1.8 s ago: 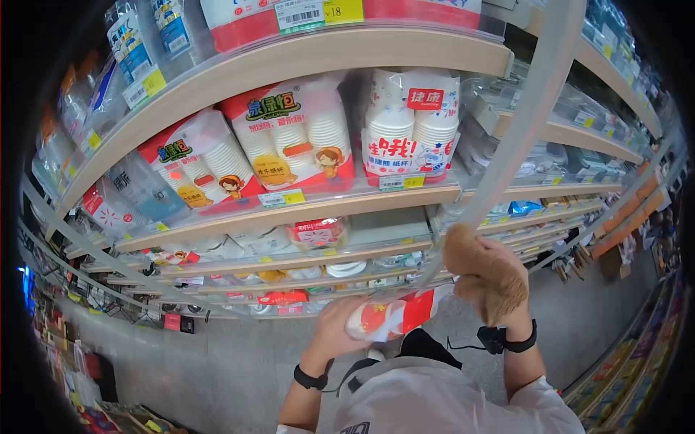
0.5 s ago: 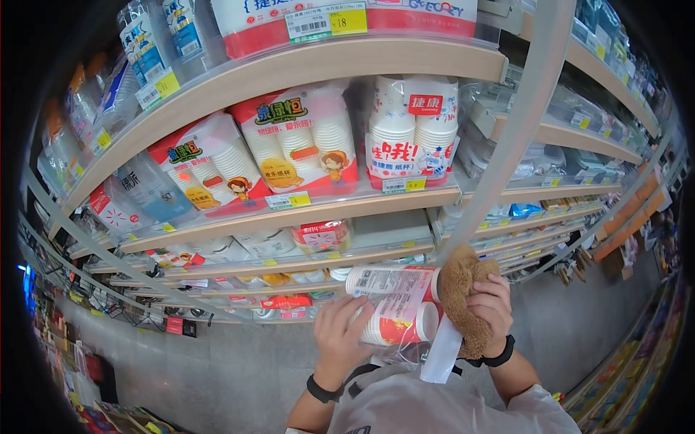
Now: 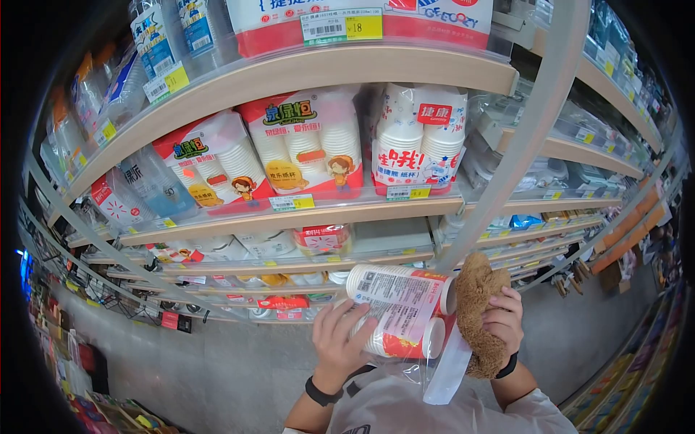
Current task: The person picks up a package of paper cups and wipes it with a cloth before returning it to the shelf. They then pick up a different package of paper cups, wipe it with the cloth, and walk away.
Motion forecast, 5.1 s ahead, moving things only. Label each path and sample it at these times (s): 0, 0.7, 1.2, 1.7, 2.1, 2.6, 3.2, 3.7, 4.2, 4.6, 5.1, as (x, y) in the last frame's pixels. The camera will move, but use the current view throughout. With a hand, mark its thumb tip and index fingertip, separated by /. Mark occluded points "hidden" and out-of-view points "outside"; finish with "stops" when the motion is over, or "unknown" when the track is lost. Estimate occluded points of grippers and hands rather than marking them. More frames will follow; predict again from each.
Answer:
red and white pack of paper cups: (399, 311) (325, 295) (338, 299) (388, 319) (371, 348) (358, 343) (342, 336) (355, 351) (410, 405) (420, 433) outside
brown cloth: (480, 312) (501, 281) (484, 282) (507, 295) (407, 342) (398, 320) (376, 328) (391, 338) (454, 384) (453, 403) (450, 406)
left hand: (377, 333)/(373, 320) (353, 331)/(320, 306) (353, 342)/(321, 308) (375, 340)/(356, 310) (370, 354)/(362, 324) (366, 351)/(354, 321) (350, 353)/(333, 324) (357, 369)/(340, 344) (413, 417)/(397, 395) outside/(412, 431) outside
right hand: (471, 330)/(481, 330) (509, 304)/(520, 280) (529, 297)/(510, 269) (494, 339)/(500, 279) (418, 360)/(395, 325) (414, 342)/(411, 324) (402, 370)/(387, 348) (405, 362)/(392, 337) (451, 408)/(446, 392) (447, 419)/(441, 410) (444, 422)/(443, 404)

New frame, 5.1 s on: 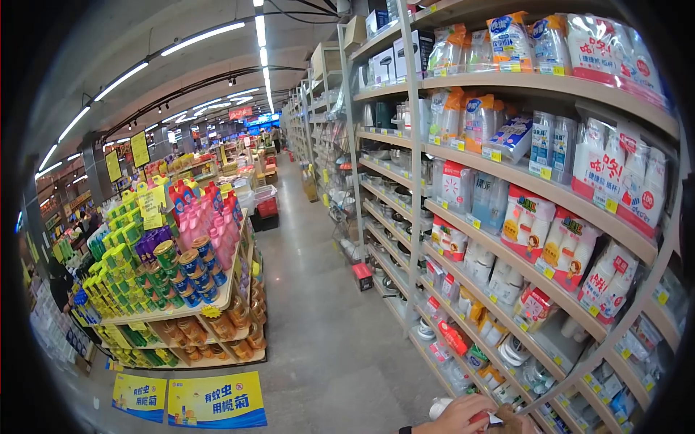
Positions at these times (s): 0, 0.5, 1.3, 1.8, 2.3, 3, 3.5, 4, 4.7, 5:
red and white pack of paper cups: (460, 414) (466, 430) (474, 421) (472, 431) (475, 428) (396, 385) hidden hidden (378, 428) outside
brown cloth: (508, 422) outside (509, 433) outside outside hidden hidden hidden (403, 371) outside
left hand: (489, 418)/(493, 410) (487, 430)/(490, 425) (489, 424)/(497, 420) (474, 420)/(479, 416) (475, 419)/(480, 416) (387, 364)/(388, 368) unknown
right hand: (491, 431)/(508, 416) outside/(511, 428) outside/(516, 423) outside outside/(513, 428) (438, 403)/(439, 390) unknown

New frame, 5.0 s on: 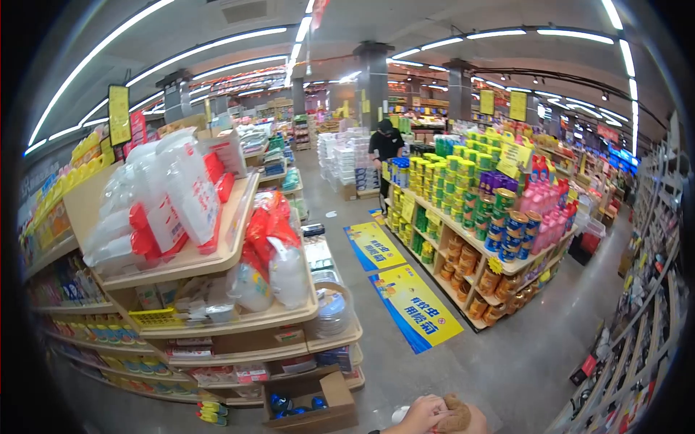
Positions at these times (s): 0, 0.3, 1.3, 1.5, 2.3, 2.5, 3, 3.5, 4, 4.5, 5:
red and white pack of paper cups: (426, 421) (356, 419) (328, 406) (327, 406) (315, 404) (314, 404) (321, 387) (310, 382) (313, 392) (318, 394) (287, 402)
brown cloth: (454, 414) (375, 409) (352, 400) (349, 398) (360, 400) (358, 401) (378, 386) (376, 381) (368, 369) (369, 379) (333, 384)
left hand: (449, 414)/(445, 412) (371, 407)/(368, 407) (326, 388)/(326, 394) (320, 390)/(322, 394) (292, 382)/(297, 387) (291, 382)/(295, 388) (294, 393)/(276, 379) (294, 403)/(286, 391) (301, 411)/(282, 391) (305, 408)/(290, 395) (281, 421)/(261, 406)
right hand: (445, 423)/(457, 404) (371, 416)/(379, 402) (350, 406)/(352, 393) (350, 406)/(351, 393) (355, 405)/(348, 396) (353, 410)/(347, 398) (367, 394)/(367, 375) (363, 389)/(366, 371) (357, 387)/(358, 357) (356, 391)/(355, 371) (319, 391)/(326, 381)

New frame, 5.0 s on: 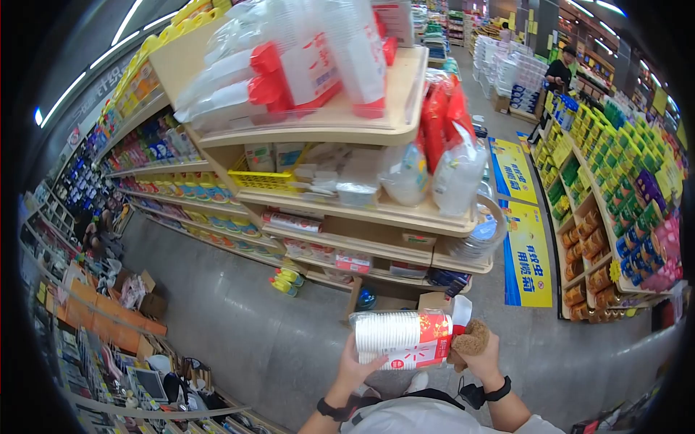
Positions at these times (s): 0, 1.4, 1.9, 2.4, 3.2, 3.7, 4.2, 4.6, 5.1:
red and white pack of paper cups: (405, 340) (173, 331) (195, 407) outside outside outside outside outside outside
brown cloth: (469, 342) (196, 295) (176, 391) outside outside outside outside outside outside
left hand: (385, 359)/(368, 331) (178, 346)/(159, 349) (208, 418)/(188, 430) outside outside outside outside outside outside
right hand: (451, 345)/(462, 333) (198, 295)/(197, 297) (200, 380)/(185, 383) outside outside outside outside outside outside

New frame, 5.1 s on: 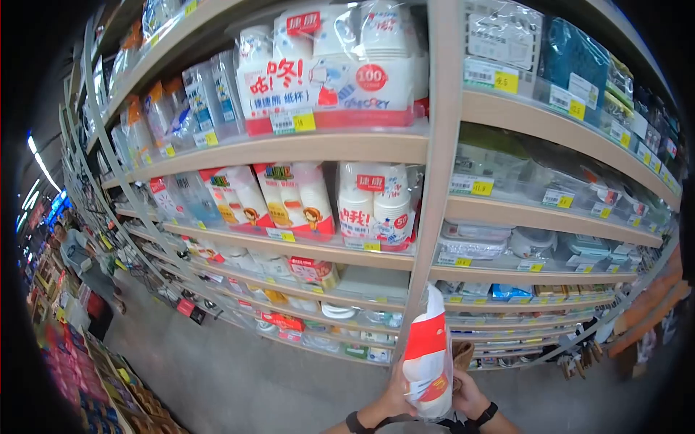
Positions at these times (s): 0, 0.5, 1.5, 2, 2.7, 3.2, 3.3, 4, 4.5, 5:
red and white pack of paper cups: (428, 362) (429, 371) (409, 359) (356, 317) (362, 309) (376, 294) (379, 295) (368, 286) stops
brown cloth: (462, 360) (455, 355) (547, 250) (537, 243) stops
left hand: (417, 405)/(417, 358) (423, 376)/(427, 344) (417, 354)/(408, 331) (350, 330)/(332, 308) (357, 318)/(341, 304) (368, 296)/(356, 285) (370, 295)/(358, 283) (357, 274)/(353, 266) (365, 276)/(363, 267) (367, 288)/(367, 272)
right hand: (449, 370)/(435, 364) (446, 371)/(433, 370) (553, 264)/(562, 243) (531, 240)/(547, 229) (514, 275)/(531, 265) (374, 335)/(392, 304) (372, 331)/(393, 302) (369, 309)/(395, 292) (371, 298)/(397, 276) (379, 288)/(404, 272)

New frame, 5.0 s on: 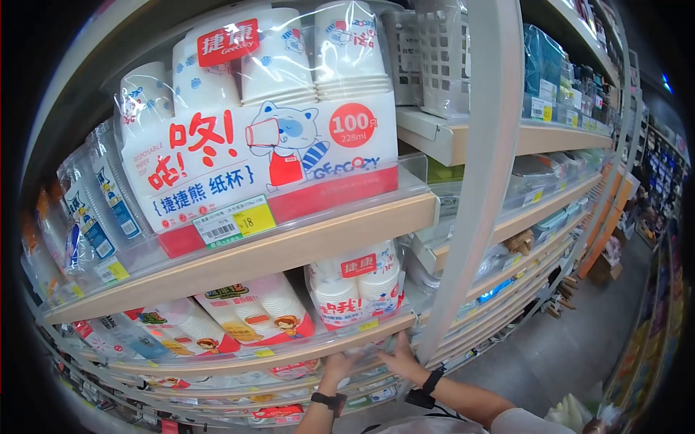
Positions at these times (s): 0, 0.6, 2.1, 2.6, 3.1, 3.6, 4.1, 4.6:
brown cloth: (520, 241) (520, 241) (457, 349) (330, 408) (329, 415) (345, 414) (353, 417) (323, 412)
left hand: (362, 355)/(351, 339) (364, 379)/(346, 361) (380, 412)/(366, 382) (326, 414)/(302, 388) (335, 422)/(310, 398) (349, 423)/(318, 394) (356, 425)/(326, 399) (327, 423)/(291, 401)
right hand: (377, 352)/(393, 324) (404, 379)/(398, 368) (459, 365)/(460, 357) (377, 351)/(390, 317) (366, 308)/(405, 266) (363, 314)/(401, 271) (359, 321)/(396, 274) (340, 370)/(341, 335)

